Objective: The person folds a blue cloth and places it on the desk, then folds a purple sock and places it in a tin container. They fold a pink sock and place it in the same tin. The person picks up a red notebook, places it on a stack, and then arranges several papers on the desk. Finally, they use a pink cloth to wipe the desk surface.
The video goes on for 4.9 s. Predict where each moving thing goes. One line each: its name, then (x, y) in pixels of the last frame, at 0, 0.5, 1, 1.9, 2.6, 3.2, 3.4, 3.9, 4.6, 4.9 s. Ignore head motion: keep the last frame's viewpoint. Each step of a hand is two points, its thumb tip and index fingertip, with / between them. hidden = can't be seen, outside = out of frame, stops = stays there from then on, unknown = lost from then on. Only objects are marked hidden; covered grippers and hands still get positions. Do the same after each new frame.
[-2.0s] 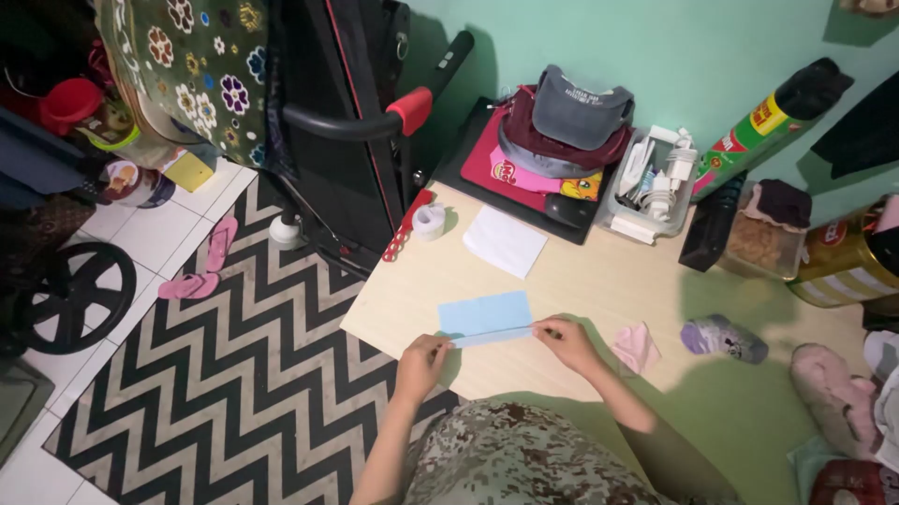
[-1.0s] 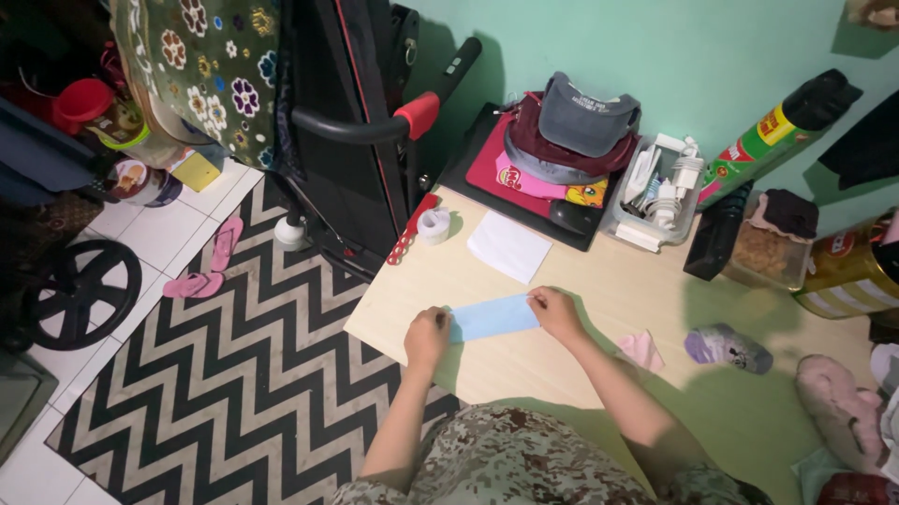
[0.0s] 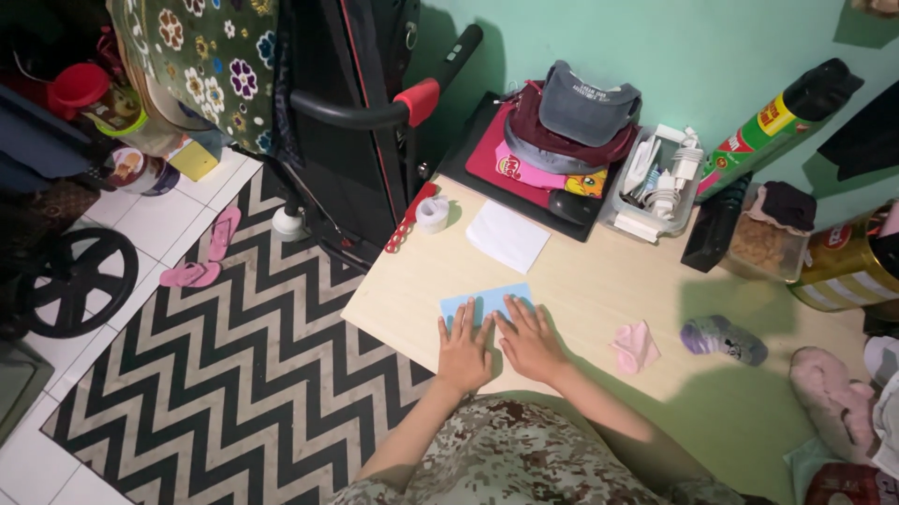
light blue cloth: (486, 304) (487, 305) (490, 305) (492, 300) (494, 301) (493, 303) (484, 306) (470, 306) (468, 302) (476, 307)
left hand: (488, 353)/(493, 317) (482, 355)/(484, 320) (469, 356)/(468, 321) (465, 350)/(463, 317) (462, 353)/(459, 323) (464, 354)/(467, 323) (463, 356)/(467, 325) (462, 359)/(466, 325) (460, 358)/(463, 326) (456, 349)/(460, 317)
right hand: (500, 342)/(493, 315) (512, 343)/(509, 315) (525, 337)/(526, 311) (537, 309)/(543, 307) (538, 303)/(544, 290) (525, 297)/(530, 277) (509, 299)/(514, 279) (482, 305)/(484, 286) (472, 315)/(471, 295) (499, 305)/(487, 293)

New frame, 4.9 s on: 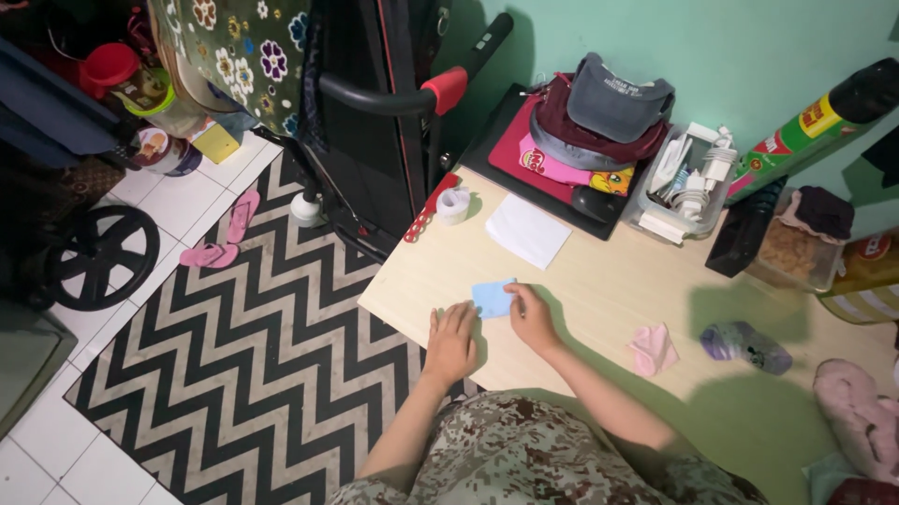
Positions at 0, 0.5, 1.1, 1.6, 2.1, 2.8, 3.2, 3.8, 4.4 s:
light blue cloth: (493, 299) (497, 297) (497, 296) (497, 296) (497, 298) (499, 299) (508, 304) (541, 315) (599, 331)
left hand: (471, 339)/(476, 308) (488, 338)/(496, 312) (495, 332)/(502, 303) (494, 337)/(502, 307) (492, 325)/(495, 311) (487, 320)/(486, 315) (493, 321)/(493, 318) (530, 336)/(526, 326) (572, 345)/(578, 338)
right hand: (516, 298)/(505, 285) (529, 321)/(515, 309) (521, 315)/(510, 297) (516, 327)/(508, 303) (519, 318)/(513, 309) (518, 312)/(519, 312) (529, 317)/(526, 313) (560, 329)/(557, 322) (628, 349)/(625, 343)

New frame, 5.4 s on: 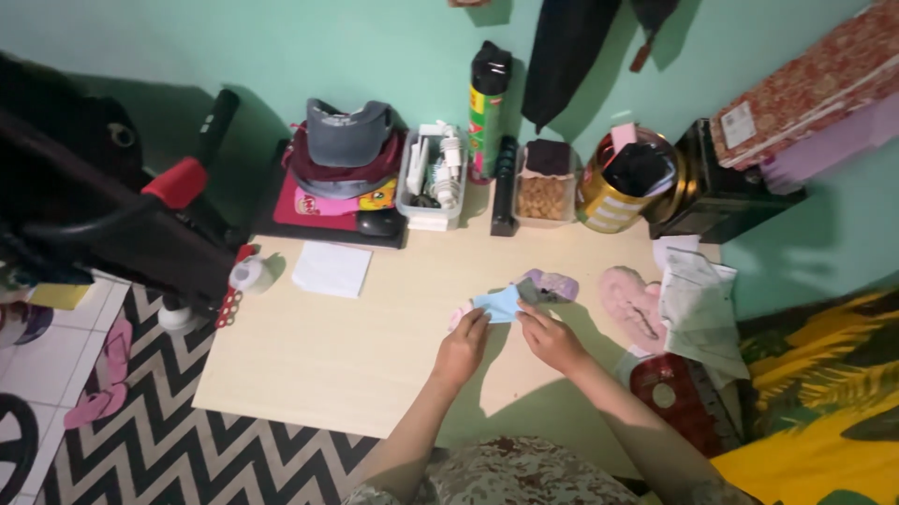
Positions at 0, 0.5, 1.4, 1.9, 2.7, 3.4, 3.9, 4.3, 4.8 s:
light blue cloth: (497, 304) (533, 287) (557, 227) (564, 179) (563, 131) (560, 141) stops
left hand: (485, 328)/(486, 316) (516, 313)/(521, 300) (535, 253)/(541, 238) (541, 205)/(546, 192) (539, 162)/(544, 146) (544, 163)/(545, 146) (543, 160)/(540, 149) (546, 166)/(548, 140) (541, 172)/(544, 154)
right hand: (518, 318)/(515, 314) (555, 305)/(553, 298) (578, 245)/(572, 233) (578, 201)/(577, 183) (567, 152)/(574, 130) (560, 166)/(567, 143) (557, 169)/(563, 144) (556, 172)/(559, 143) (553, 184)/(552, 154)

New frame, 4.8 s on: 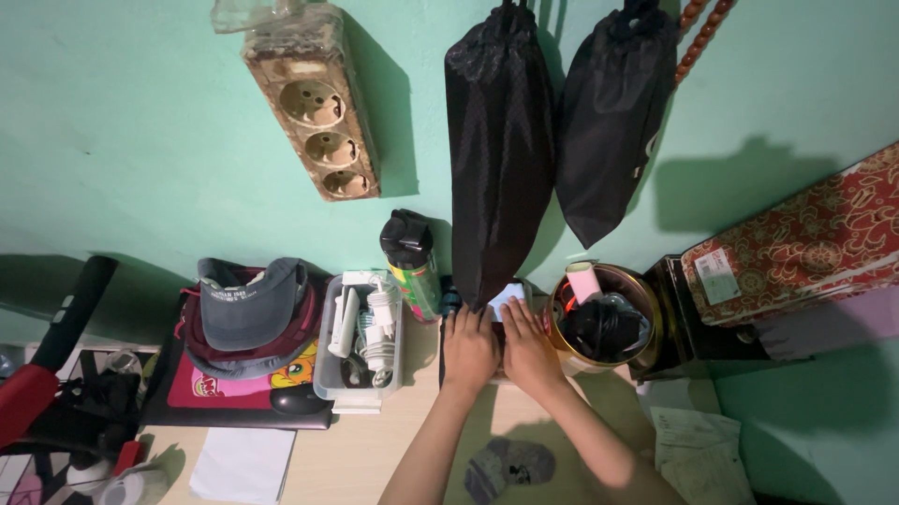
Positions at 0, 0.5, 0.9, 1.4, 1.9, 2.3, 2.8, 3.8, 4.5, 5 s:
purple and grey sock: (508, 467) (508, 467) (508, 467) (508, 467) (508, 467) (508, 467) (508, 467) (507, 460) (501, 448) (499, 444)
left hand: (490, 331)/(491, 309) (492, 323)/(482, 309) (495, 324)/(486, 303) (490, 340)/(486, 303) (489, 355)/(484, 310) (491, 370)/(485, 330) (476, 412)/(476, 375) (479, 494)/(477, 458) (481, 498)/(489, 465) (479, 497)/(483, 467)
right hand: (507, 340)/(501, 306) (510, 341)/(502, 305) (514, 343)/(505, 300) (511, 345)/(502, 303) (515, 349)/(506, 309) (515, 362)/(510, 330) (515, 402)/(510, 371) (532, 484)/(524, 451) (516, 498)/(507, 462) (518, 480)/(506, 458)

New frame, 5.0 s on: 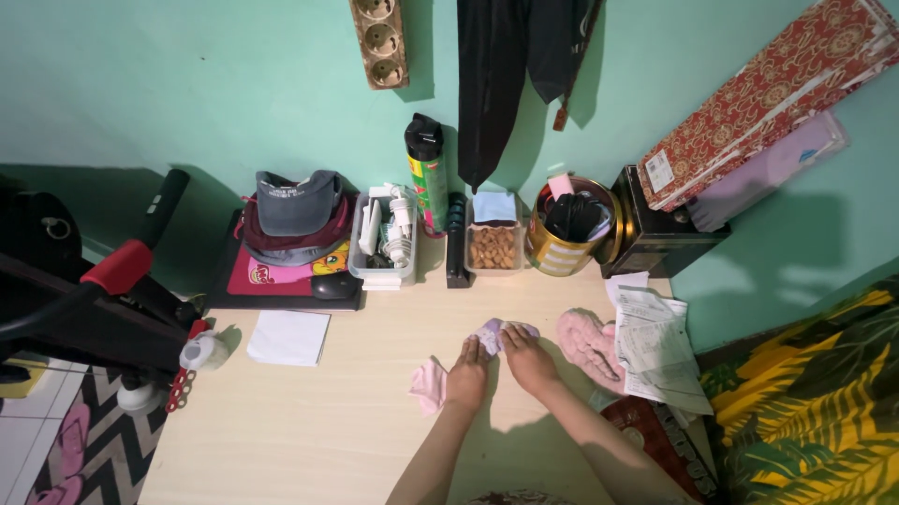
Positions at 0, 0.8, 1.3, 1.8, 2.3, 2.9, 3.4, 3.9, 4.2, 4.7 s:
purple and grey sock: (496, 334) (489, 330) (492, 320) (500, 320) (509, 294) (507, 242) (494, 246) (490, 254) (491, 251) (490, 239)
left hand: (478, 364)/(482, 343) (503, 371)/(491, 334) (501, 364)/(497, 330) (499, 358)/(500, 326) (490, 328)/(492, 303) (484, 300)/(484, 271) (480, 284)/(481, 259) (485, 282)/(489, 256) (488, 284)/(487, 254) (493, 272)/(488, 243)
right hand: (510, 347)/(501, 331) (499, 336)/(492, 321) (495, 331)/(495, 314) (510, 322)/(506, 308) (524, 297)/(519, 279) (517, 250)/(511, 235) (492, 259)/(487, 246) (504, 263)/(498, 255) (501, 267)/(498, 253) (503, 251)/(499, 237)

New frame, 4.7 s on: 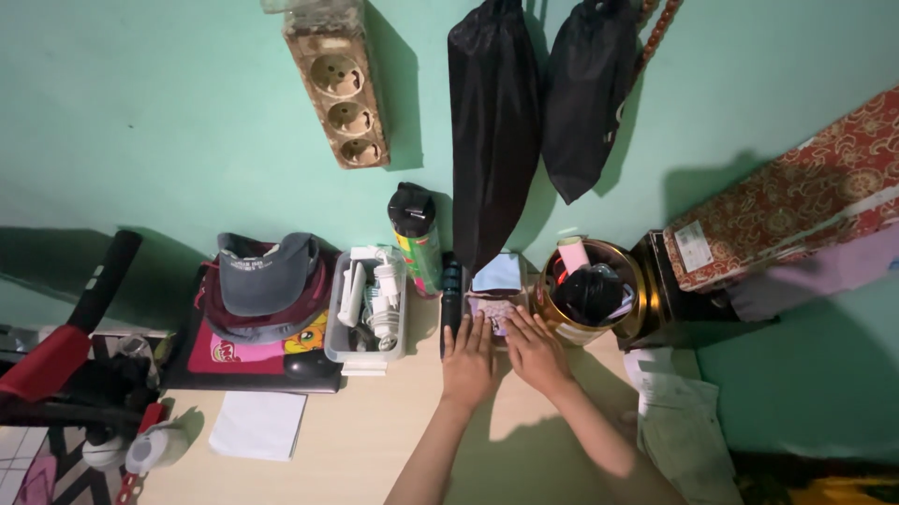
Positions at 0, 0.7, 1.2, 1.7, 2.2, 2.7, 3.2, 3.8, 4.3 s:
fluffy pink sock: (617, 451) (617, 451) (617, 451) (617, 451) (617, 451) (617, 451) (600, 433) (601, 438) (585, 468)
left hand: (494, 355)/(488, 320) (492, 373)/(490, 336) (493, 416)/(494, 384) (506, 459)/(509, 427) (524, 488)/(524, 456) outside/(567, 482) outside/(573, 476) outside/(554, 479) outside/(552, 461)
right hand: (506, 336)/(501, 320) (516, 345)/(509, 323) (533, 386)/(528, 366) (561, 425)/(555, 406) (591, 460)/(584, 439) (625, 494)/(617, 467) (601, 474)/(601, 446) (605, 469)/(597, 455) (597, 484)/(591, 467)

